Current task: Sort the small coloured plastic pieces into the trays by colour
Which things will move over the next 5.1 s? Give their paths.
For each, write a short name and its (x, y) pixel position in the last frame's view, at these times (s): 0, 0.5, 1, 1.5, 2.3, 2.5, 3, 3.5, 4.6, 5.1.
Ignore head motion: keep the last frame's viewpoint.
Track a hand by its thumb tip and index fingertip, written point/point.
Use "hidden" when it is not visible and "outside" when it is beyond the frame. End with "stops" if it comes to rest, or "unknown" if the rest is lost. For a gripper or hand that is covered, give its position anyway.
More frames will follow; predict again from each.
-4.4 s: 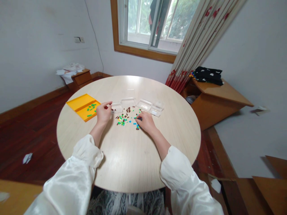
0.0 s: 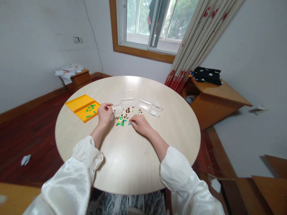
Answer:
clear plastic box: (128, 103) (128, 103) (128, 103) (128, 103) (129, 107) (129, 108) (130, 109) stops
left hand: (110, 107)/(113, 106) (111, 106)/(113, 105) (121, 109)/(122, 107) (123, 112)/(127, 105) (121, 114)/(127, 110) (121, 115)/(127, 111) (122, 116)/(129, 114) (127, 114)/(130, 112) (132, 114)/(132, 115) (125, 109)/(123, 115)
right hand: (131, 122)/(128, 123) (130, 124)/(128, 126) (130, 125)/(128, 127) (130, 124)/(128, 126) (137, 117)/(134, 118) (138, 115)/(135, 116) (140, 114)/(137, 114) (142, 111)/(139, 111) (138, 112)/(134, 112) (142, 109)/(141, 109)

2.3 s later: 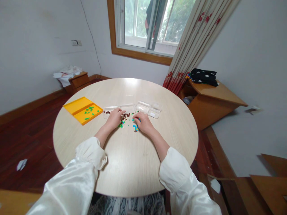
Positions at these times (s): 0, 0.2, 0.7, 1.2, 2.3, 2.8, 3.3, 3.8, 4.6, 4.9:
left hand: (120, 116)/(126, 112) (119, 117)/(126, 113) (120, 118)/(127, 116) (126, 116)/(129, 114) (131, 116)/(131, 117) (124, 112)/(121, 117) (122, 112)/(124, 112) (128, 118)/(130, 119) stops
right hand: (135, 119)/(132, 120) (136, 117)/(134, 118) (139, 115)/(136, 115) (140, 113)/(138, 113) (136, 114)/(133, 114) (141, 111)/(139, 111) (142, 113)/(138, 109) (141, 119)/(137, 109) (141, 117)/(136, 111) (142, 118)/(135, 114)

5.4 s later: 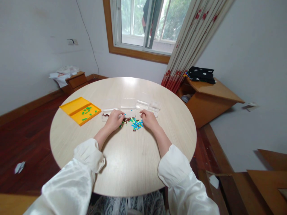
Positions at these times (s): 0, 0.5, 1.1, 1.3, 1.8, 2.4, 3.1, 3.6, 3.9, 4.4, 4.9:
small green plastic piece: hidden hidden hidden hidden hidden hidden (136, 118) (131, 115) (131, 115) hidden hidden
left hand: (124, 116)/(125, 117) (121, 113)/(122, 114) (121, 113)/(122, 112) (121, 113)/(122, 112) (121, 113)/(122, 112) (121, 113)/(122, 112) (122, 112)/(122, 114) (130, 114)/(131, 116) (133, 115)/(132, 117) (106, 103)/(105, 103) (82, 106)/(82, 104)
right hand: (144, 115)/(138, 114) (140, 118)/(133, 118) (138, 119)/(133, 120) (137, 120)/(133, 121) (138, 120)/(133, 121) (138, 121)/(135, 121) (138, 121)/(135, 120) (133, 115)/(131, 115) (132, 116)/(130, 116) (133, 117)/(130, 114) (135, 121)/(131, 122)

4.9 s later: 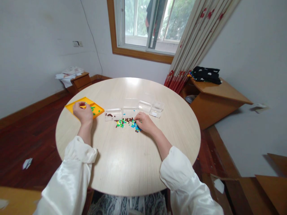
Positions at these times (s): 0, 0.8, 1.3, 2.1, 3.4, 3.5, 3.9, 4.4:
small blue plastic piece: hidden hidden hidden (135, 122) (133, 119) (133, 118) (132, 118) (131, 117)
left hand: (86, 105)/(86, 104) (97, 103)/(96, 101) (129, 116)/(129, 115) (122, 113)/(124, 113) (133, 120)/(131, 120) (133, 121)/(131, 121) (133, 121)/(131, 121) (131, 117)/(130, 121)
right hand: (137, 121)/(133, 122) (136, 125)/(133, 126) (135, 118)/(133, 120) (137, 123)/(134, 123) (135, 119)/(134, 121) (134, 118)/(134, 120) (134, 118)/(134, 121) (134, 118)/(132, 116)

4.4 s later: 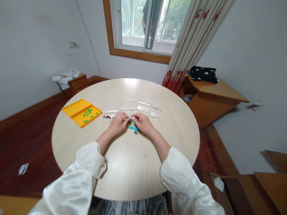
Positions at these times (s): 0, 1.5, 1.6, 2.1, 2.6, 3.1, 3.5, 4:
small blue plastic piece: hidden hidden hidden (132, 120) (131, 119) (126, 114) hidden hidden
left hand: (130, 118)/(129, 122) (123, 114)/(123, 116) (122, 113)/(121, 117) (130, 118)/(128, 119) (131, 120)/(132, 120) (125, 115)/(125, 116) (124, 116)/(124, 115) (129, 118)/(130, 118)
right hand: (133, 119)/(131, 118) (133, 128)/(131, 129) (133, 128)/(131, 130) (133, 120)/(131, 121) (133, 120)/(131, 118) (132, 126)/(132, 127) (133, 126)/(133, 128) (134, 119)/(133, 121)

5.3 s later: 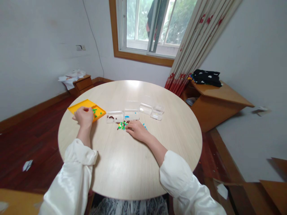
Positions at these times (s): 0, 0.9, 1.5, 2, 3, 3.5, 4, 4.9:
small white plastic piece: hidden hidden hidden hidden (138, 124) (139, 122) (143, 115) (159, 109)
left hand: (90, 108)/(90, 111) (109, 108)/(106, 113) (118, 114)/(117, 117) (125, 118)/(123, 121) (129, 120)/(127, 123) (130, 120)/(127, 124) (131, 121)/(131, 123) (132, 125)/(132, 125)
right hand: (126, 130)/(125, 130) (130, 127)/(128, 129) (157, 111)/(154, 109) (158, 113)/(156, 111) (141, 125)/(139, 127) (142, 123)/(138, 124) (144, 116)/(144, 115) (160, 112)/(159, 108)

